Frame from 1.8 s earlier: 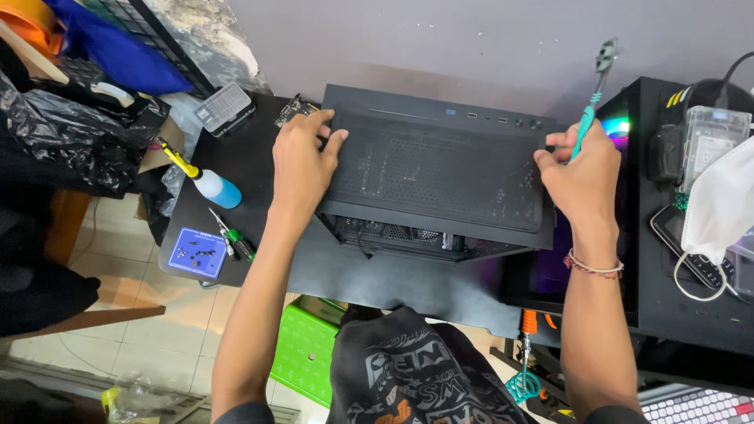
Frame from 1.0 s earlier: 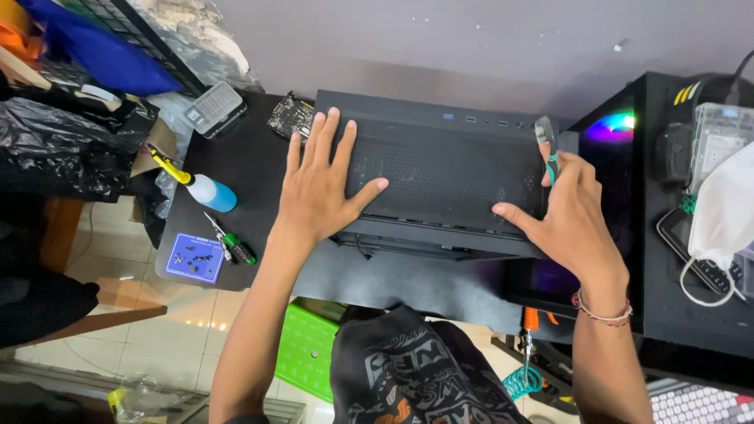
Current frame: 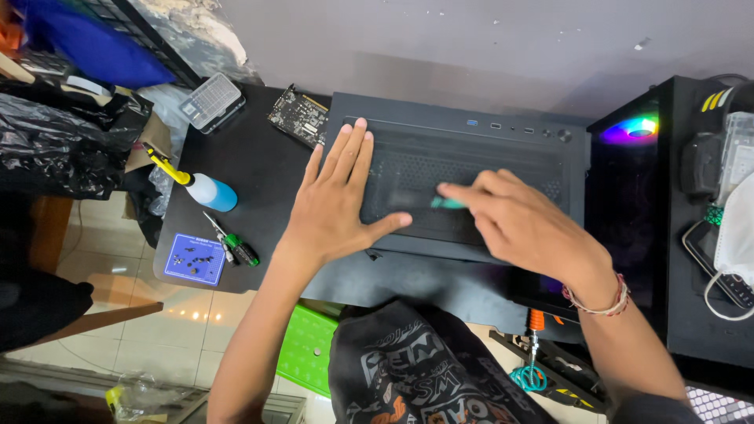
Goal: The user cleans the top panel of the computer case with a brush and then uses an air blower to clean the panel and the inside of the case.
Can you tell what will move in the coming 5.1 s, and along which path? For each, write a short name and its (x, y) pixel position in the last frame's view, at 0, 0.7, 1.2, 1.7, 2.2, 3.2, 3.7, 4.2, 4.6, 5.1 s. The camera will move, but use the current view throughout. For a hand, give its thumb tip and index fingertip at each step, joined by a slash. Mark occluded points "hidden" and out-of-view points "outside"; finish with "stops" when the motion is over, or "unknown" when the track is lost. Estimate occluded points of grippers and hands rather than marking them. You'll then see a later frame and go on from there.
teal toothbrush: (443, 203) (495, 121) (494, 164) (512, 187) (538, 179) (602, 179) (599, 241) (603, 262) (607, 259) (606, 227)
left hand: (410, 220)/(367, 135) (416, 230)/(352, 129) (443, 224)/(384, 124) (450, 222)/(399, 122) (446, 223)/(397, 124) (496, 257)/(469, 148) (505, 242)/(469, 140) (561, 249)/(588, 200) (557, 238)/(549, 166) (556, 236)/(554, 169)
right hand: (482, 210)/(441, 189) (543, 145)/(507, 111) (536, 177)/(531, 200) (552, 206)/(516, 190) (584, 205)/(558, 208) (642, 215)/(615, 180) (653, 287)/(610, 245) (652, 291)/(614, 261) (652, 292)/(617, 256) (648, 257)/(620, 222)

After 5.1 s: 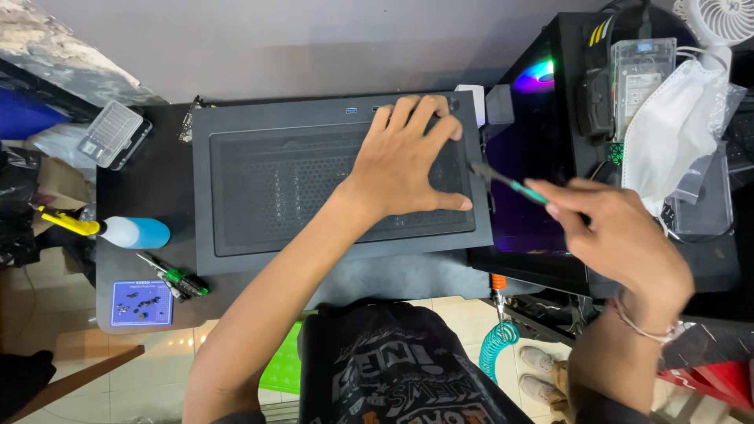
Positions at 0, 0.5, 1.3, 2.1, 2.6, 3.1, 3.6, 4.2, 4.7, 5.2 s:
teal toothbrush: (517, 187) (487, 155) (499, 199) (390, 181) (311, 185) (272, 154) (323, 127) (483, 151) (506, 201) (487, 207)
left hand: (467, 210)/(449, 141) (470, 214)/(449, 113) (474, 212)/(467, 139) (351, 224)/(283, 143) (311, 259)/(215, 161) (284, 263)/(207, 153) (330, 228)/(276, 108) (436, 245)/(460, 129) (466, 246)/(447, 165) (464, 248)/(446, 177)
right hand: (560, 211)/(530, 180) (531, 185)/(497, 155) (555, 245)/(505, 186) (449, 191)/(394, 173) (381, 175)/(323, 176) (336, 137)/(289, 145) (392, 130)/(342, 123) (544, 185)/(486, 147) (532, 231)/(509, 200) (517, 232)/(491, 223)

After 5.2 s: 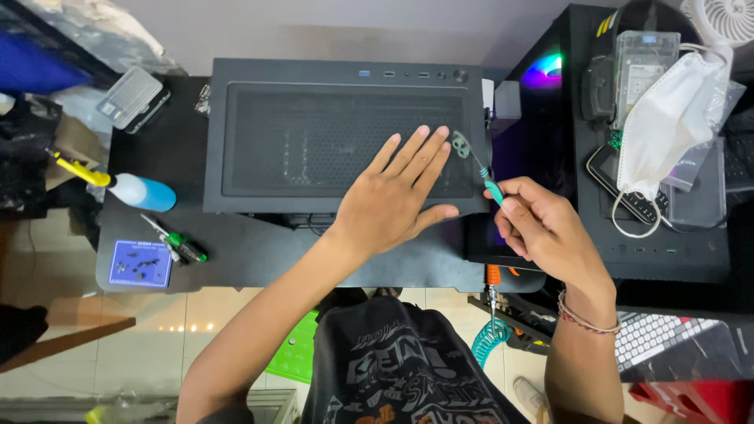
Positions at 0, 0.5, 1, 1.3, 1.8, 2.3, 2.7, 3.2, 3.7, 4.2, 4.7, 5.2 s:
teal toothbrush: (484, 174) (389, 232) (230, 267) (209, 256) (215, 228) (209, 217) stops
orange air blow gun with coiled hose: (492, 274) (492, 274) (492, 274) (492, 274) (492, 274) (492, 274) (492, 274) (492, 274) (483, 272) (473, 282) (454, 329) (432, 353)
left hand: (459, 215)/(447, 146) (384, 215)/(365, 204) (220, 263)/(204, 260) (197, 248)/(186, 246) (222, 238)/(220, 235) (215, 242)/(222, 241) (287, 267)/(290, 265) (428, 293)/(431, 291) (464, 303)/(463, 301) (462, 290)/(456, 287) (451, 317)/(445, 314) (433, 368)/(412, 334)
right hand: (512, 204)/(488, 196) (399, 252)/(383, 252) (263, 293)/(263, 282) (234, 275)/(235, 263) (232, 244)/(242, 239) (235, 241)/(239, 236) (296, 272)/(294, 262) (463, 289)/(460, 278) (472, 284)/(485, 273) (459, 314)/(473, 298) (449, 361)/(470, 332) (423, 356)/(420, 333)

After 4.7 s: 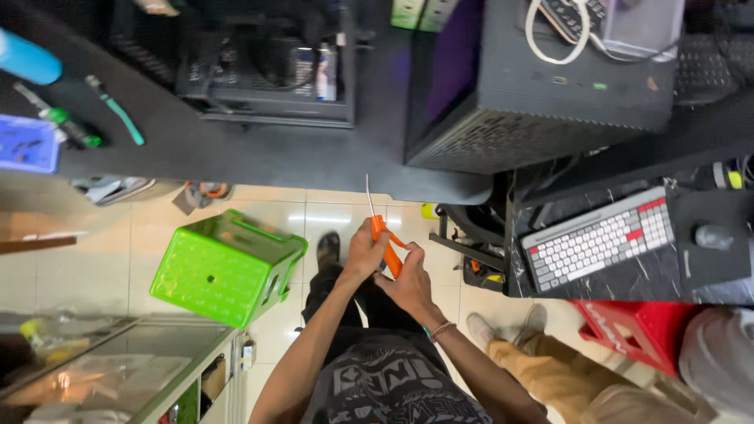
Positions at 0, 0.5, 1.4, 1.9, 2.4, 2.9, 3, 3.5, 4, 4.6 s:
orange air blow gun with coiled hose: (384, 241) (332, 225) (311, 114) (304, 102) (307, 109) (311, 130) (311, 134) (295, 119) (248, 106) hidden
left hand: (386, 233)/(382, 231) (321, 254)/(308, 222) (281, 99)/(263, 76) (291, 59)/(283, 53) (285, 66)/(278, 51) (294, 49)/(310, 76) (295, 50)/(311, 75) (263, 32)/(279, 43) (192, 17)/(200, 17) (224, 16)/(235, 14)
right hand: (377, 277)/(405, 250) (327, 253)/(326, 228) (330, 153)/(310, 154) (323, 117)/(317, 136) (331, 132)/(303, 148) (303, 148)/(300, 124) (304, 147)/(301, 124) (296, 134)/(292, 129) (243, 120)/(240, 112) (260, 100)/(280, 85)

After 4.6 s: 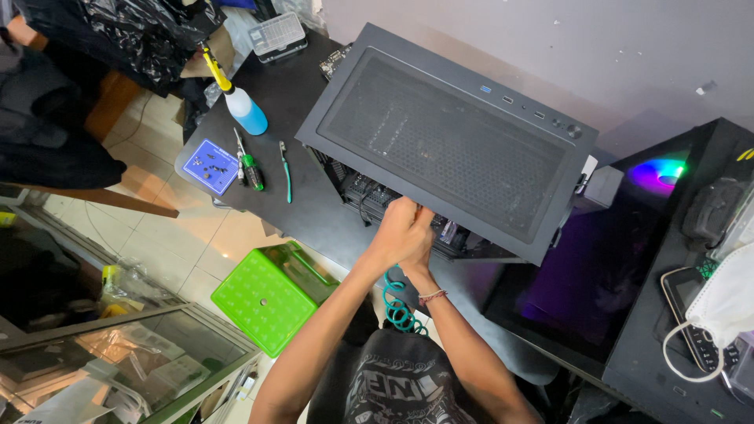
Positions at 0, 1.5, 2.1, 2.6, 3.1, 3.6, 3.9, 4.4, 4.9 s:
orange air blow gun with coiled hose: hidden (414, 252) (435, 245) (390, 225) (399, 221) (388, 236) (434, 241) (460, 258) (435, 298)
left hand: (420, 196)/(426, 193) (424, 219)/(419, 218) (416, 213)/(395, 184) (392, 196)/(320, 120) (395, 197)/(322, 109) (396, 197)/(324, 106) (424, 213)/(369, 114) (475, 227)/(443, 125) (495, 246)/(471, 137)
right hand: (394, 218)/(414, 214) (425, 248)/(401, 252) (454, 231)/(430, 269) (406, 205)/(386, 248) (409, 199)/(392, 230) (404, 220)/(382, 256) (452, 223)/(430, 255) (480, 243)/(457, 269) (447, 282)/(420, 315)

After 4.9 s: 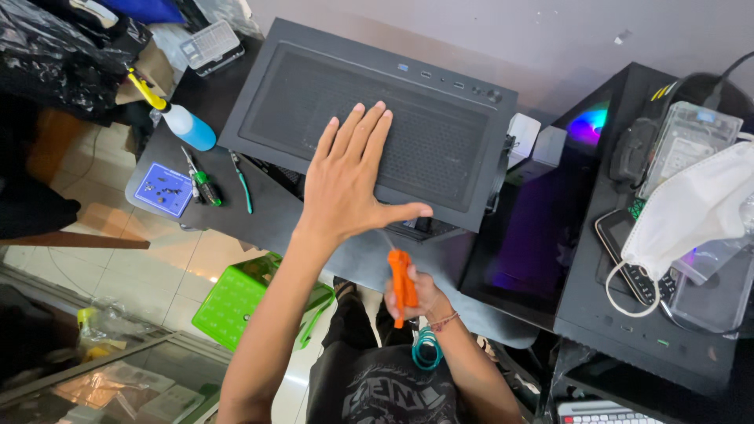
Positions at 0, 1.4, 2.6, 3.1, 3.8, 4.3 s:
orange air blow gun with coiled hose: (402, 281) (506, 268) (495, 190) (538, 247) (493, 264) (423, 238)
left hand: (431, 217)/(388, 114) (432, 159)/(435, 135) (428, 136)/(404, 83) (429, 136)/(423, 80) (421, 138)/(395, 81) (343, 117)/(296, 63)
right hand: (411, 264)/(390, 301) (486, 275)/(484, 295) (474, 209)/(487, 231) (518, 272)/(524, 306) (475, 288)/(484, 308) (411, 248)/(437, 281)

